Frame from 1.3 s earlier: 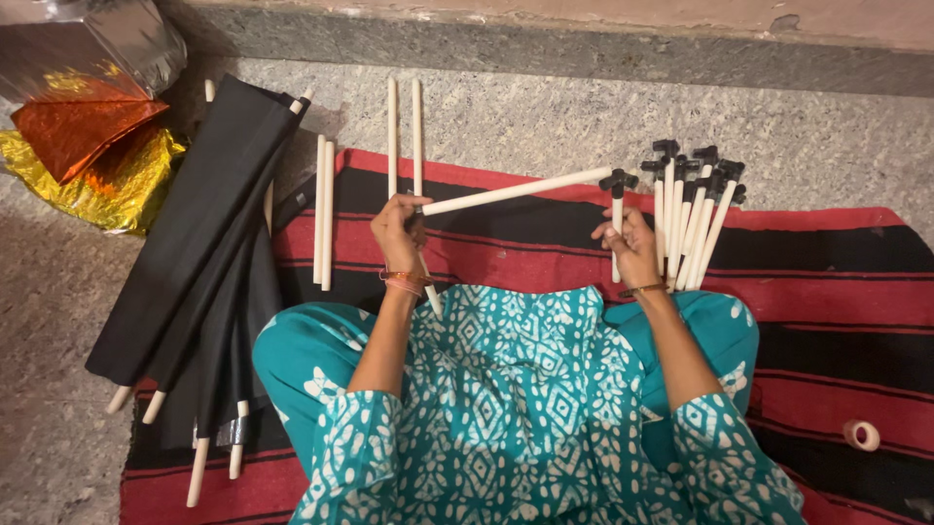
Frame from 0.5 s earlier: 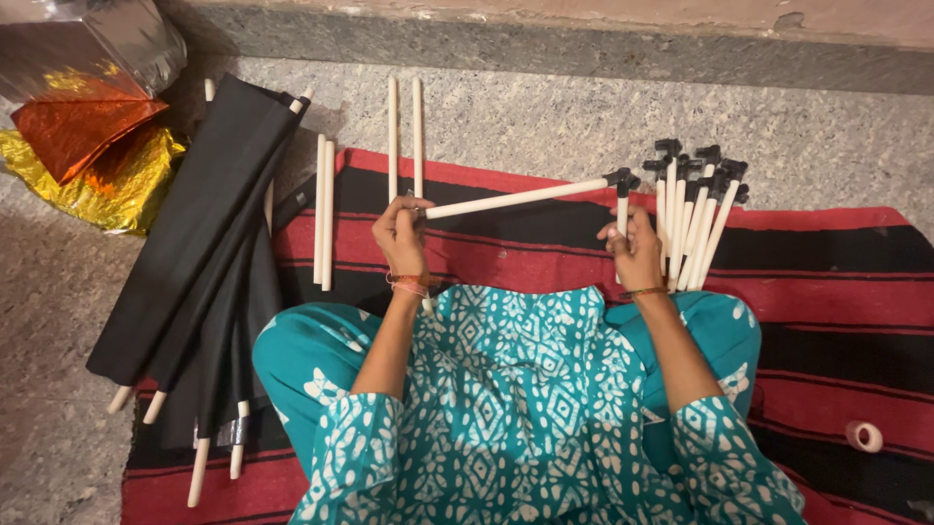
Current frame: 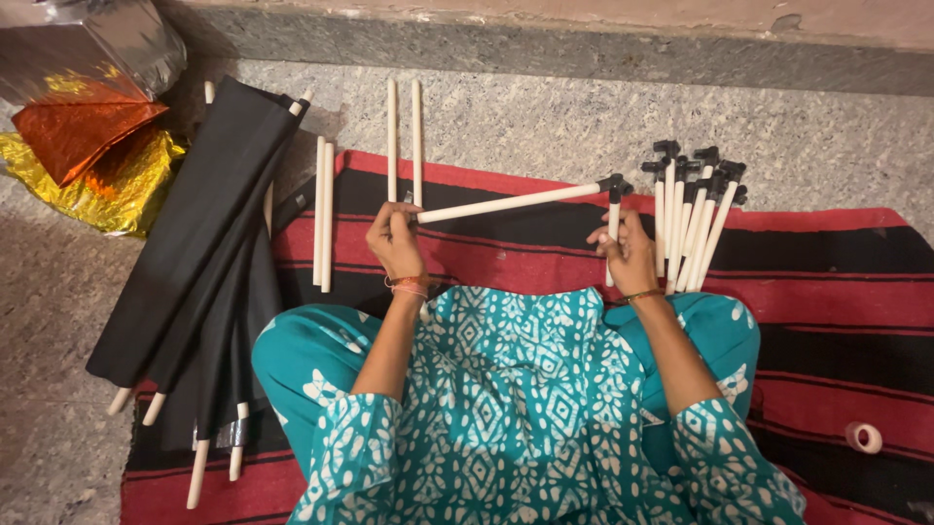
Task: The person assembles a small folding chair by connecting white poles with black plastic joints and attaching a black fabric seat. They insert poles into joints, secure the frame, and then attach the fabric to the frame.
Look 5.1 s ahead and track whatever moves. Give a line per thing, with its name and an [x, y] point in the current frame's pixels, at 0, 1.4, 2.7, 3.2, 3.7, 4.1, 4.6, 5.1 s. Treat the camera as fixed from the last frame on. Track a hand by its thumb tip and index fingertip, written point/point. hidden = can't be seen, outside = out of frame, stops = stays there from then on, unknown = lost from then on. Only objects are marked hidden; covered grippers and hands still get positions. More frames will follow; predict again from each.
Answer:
long white pole: [509, 203] [526, 217] [525, 206] [515, 194] [522, 213] [501, 231] [449, 243] [489, 185]
short white pole with black joint: [419, 283] hidden [426, 273] [419, 265] [432, 302] [413, 269] [417, 277] [419, 280]
short white pole with black joint: [613, 233] [622, 261] [622, 222] [625, 232] [644, 263] [631, 313] [583, 337] [615, 231]
left hand: [400, 213]/[418, 212] [419, 217]/[426, 226] [417, 214]/[431, 205] [408, 203]/[417, 190] [423, 210]/[455, 225] [368, 187]/[405, 212] [356, 203]/[371, 225] [385, 195]/[396, 203]
right hand: [603, 233]/[606, 218] [646, 189]/[623, 203] [604, 154]/[600, 174] [626, 146]/[601, 166] [607, 174]/[593, 195] [600, 224]/[559, 233] [506, 220]/[517, 277] [642, 122]/[606, 136]

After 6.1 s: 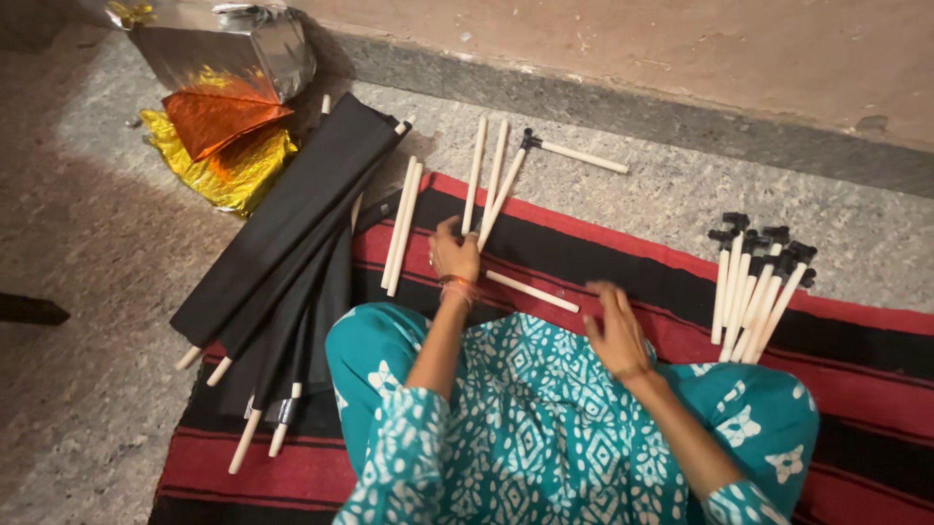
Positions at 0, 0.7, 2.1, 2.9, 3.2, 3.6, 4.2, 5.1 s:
short white pole with black joint: [579, 156] [645, 146] stops
white pole: [398, 222] [423, 187] [415, 193] [407, 209] stops
white pole: [406, 229] [435, 184] [436, 209] [430, 230] stops
black fabric panel with poles: [289, 225] [289, 225] [289, 225] [296, 235] [299, 224] [304, 220] [305, 231] [678, 218]
left hand: [475, 234]/[457, 220] [432, 225]/[426, 228] [413, 233]/[395, 219] [281, 282]/[255, 273] [300, 252]/[268, 246] [322, 226]/[295, 216] [320, 228]/[296, 209] [589, 204]/[591, 179]
right hand: [590, 317]/[593, 285] [618, 323]/[613, 315] [614, 325]/[609, 318] [615, 323]/[610, 316] [614, 325]/[610, 318] [615, 328]/[608, 319] [617, 326]/[609, 317] [686, 311]/[654, 289]

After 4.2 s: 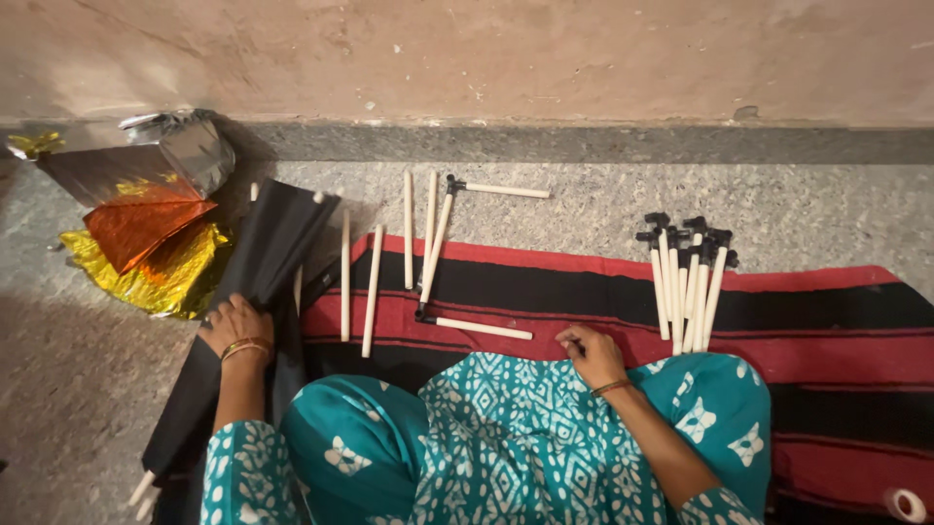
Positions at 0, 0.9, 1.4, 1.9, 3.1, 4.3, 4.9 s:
long white pole: [436, 248] [436, 248] [436, 248] [436, 248] [436, 248] [443, 250] [381, 213]
short white pole with black joint: [482, 328] [482, 328] [482, 328] [482, 328] [482, 328] [489, 333] [413, 336]
short white pole with black joint: [504, 190] [504, 190] [504, 190] [504, 190] [504, 190] [462, 200] [414, 200]
black fabric panel with poles: [241, 324] [548, 239] [547, 279] [620, 260] [600, 257] [608, 255] [632, 267]
left hand: [263, 315]/[236, 302] [507, 238]/[505, 215] [471, 263]/[472, 257] [550, 282]/[545, 279] [563, 286]/[561, 280] [448, 320]/[421, 306] [385, 280]/[372, 267]
right hand: [568, 344]/[559, 337] [619, 318]/[588, 303] [633, 288]/[643, 248] [678, 225]/[690, 186] [799, 343]/[775, 341] [689, 295]/[673, 299] [708, 295]/[692, 290]

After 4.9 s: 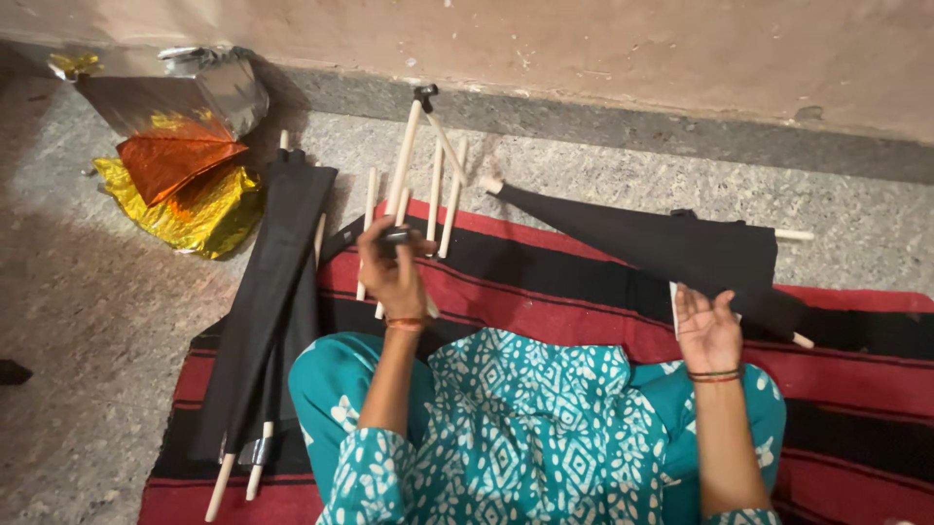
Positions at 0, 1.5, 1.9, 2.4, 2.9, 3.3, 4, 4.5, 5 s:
long white pole: [404, 160] [453, 160] [455, 160] [468, 161] [455, 173] [460, 182] [462, 186] [473, 180] [498, 169]
short white pole with black joint: [445, 141] [478, 117] [481, 115] [488, 118] [484, 132] [484, 139] [477, 133] [478, 96] [499, 95]
black fabric panel with poles: [657, 251] [654, 267] [648, 263] [660, 271] [648, 275] [654, 280] [654, 272] [623, 245] [645, 261]
left hand: [401, 230]/[389, 215] [434, 235]/[439, 214] [435, 231]/[427, 201] [450, 234]/[446, 204] [451, 239]/[461, 218] [452, 250]/[455, 223] [460, 260]/[459, 220] [474, 251]/[473, 179] [498, 181]/[503, 176]
right hand: [733, 290]/[716, 283] [734, 308]/[714, 298] [716, 303]/[688, 309] [525, 289]/[525, 256] [531, 291]/[510, 272] [528, 295]/[520, 290] [564, 237]/[571, 222] [599, 185]/[598, 166] [613, 217]/[614, 192]

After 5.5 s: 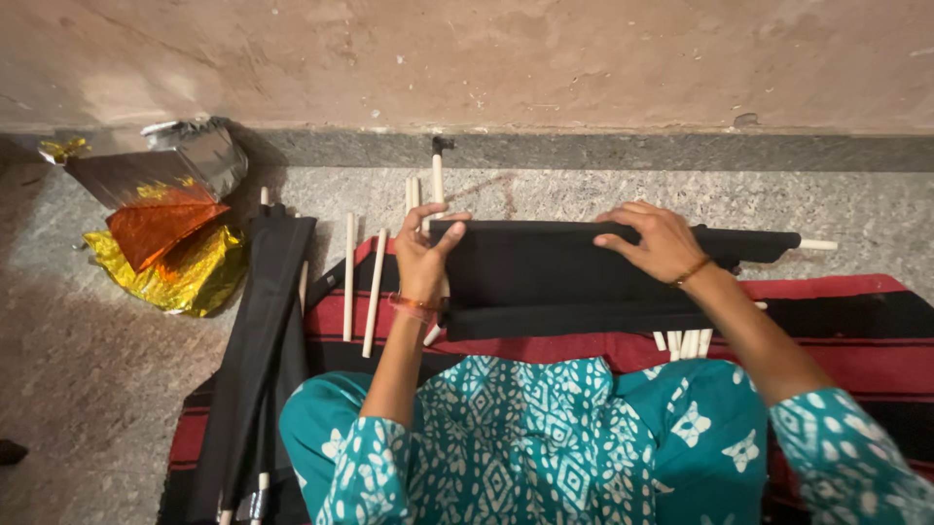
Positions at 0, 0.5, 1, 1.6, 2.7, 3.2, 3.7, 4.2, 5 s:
long white pole: [438, 201] [438, 201] [438, 201] [432, 230] [394, 258] [401, 257] [387, 248] [350, 219] [354, 179]
short white pole with black joint: [433, 334] [433, 334] [433, 334] [425, 331] hidden hidden hidden [372, 320] [353, 289]
short white pole with black joint: [441, 146] [441, 146] hidden hidden [416, 185] [426, 191] [407, 172] [366, 152] [374, 124]
black fabric panel with poles: [591, 279] [586, 282] [582, 277] [596, 248] [598, 258] [601, 254] [581, 240] [530, 197] [517, 190]
left hand: [460, 225]/[444, 205] [443, 232]/[430, 226] [453, 223]/[438, 217] [440, 174]/[407, 148] [411, 201]/[395, 155] [413, 206]/[406, 156] [400, 188]/[390, 136] [355, 169]/[348, 121] [522, 261]/[544, 278]
right hand: [601, 243]/[606, 226] [818, 205]/[788, 216] [771, 206]/[776, 201] [605, 207]/[601, 184] [560, 177]/[557, 163] [570, 160]/[568, 150] [577, 166]/[585, 143] [616, 260]/[613, 237] [596, 269]/[588, 253]

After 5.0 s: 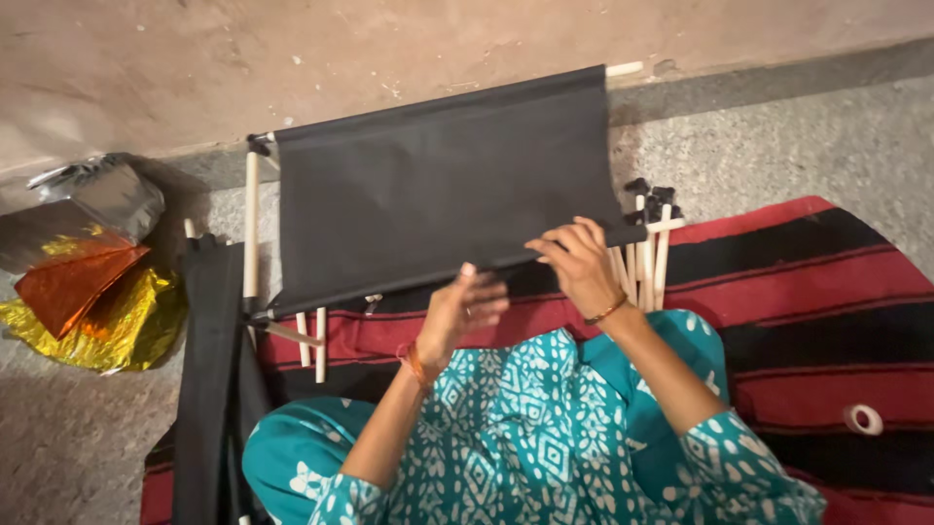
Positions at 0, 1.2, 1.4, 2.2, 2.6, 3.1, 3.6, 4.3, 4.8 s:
long white pole: [251, 225] [211, 234] [214, 234] [217, 236] [223, 242] [226, 236] [236, 232] stops
short white pole with black joint: [292, 334] [245, 339] [247, 340] [246, 341] [253, 348] [256, 341] [268, 335] stops
short white pole with black joint: [269, 156] [236, 155] [240, 156] [247, 163] [251, 171] [256, 160] [266, 156] stops
black fabric panel with poles: [445, 193] [407, 222] [411, 223] [416, 235] stops
short white pole with black joint: hidden [633, 221] [621, 221] [603, 189] [605, 183] [614, 181] [630, 183] [630, 185] [631, 169]
left hand: [466, 266]/[493, 276] [407, 291]/[421, 291] [409, 290]/[423, 292] [409, 299]/[422, 302] [452, 328]/[457, 370] [578, 171]/[576, 138] [594, 156]/[592, 149] [590, 158]/[593, 153] [633, 217]/[631, 181]
right hand: [542, 257]/[530, 243] [618, 238]/[624, 225] [608, 212]/[618, 218] [609, 170]/[612, 149] [615, 167]/[614, 153] [630, 169]/[627, 153] [646, 162]/[652, 150] [643, 162]/[647, 149] [627, 173]/[635, 145]

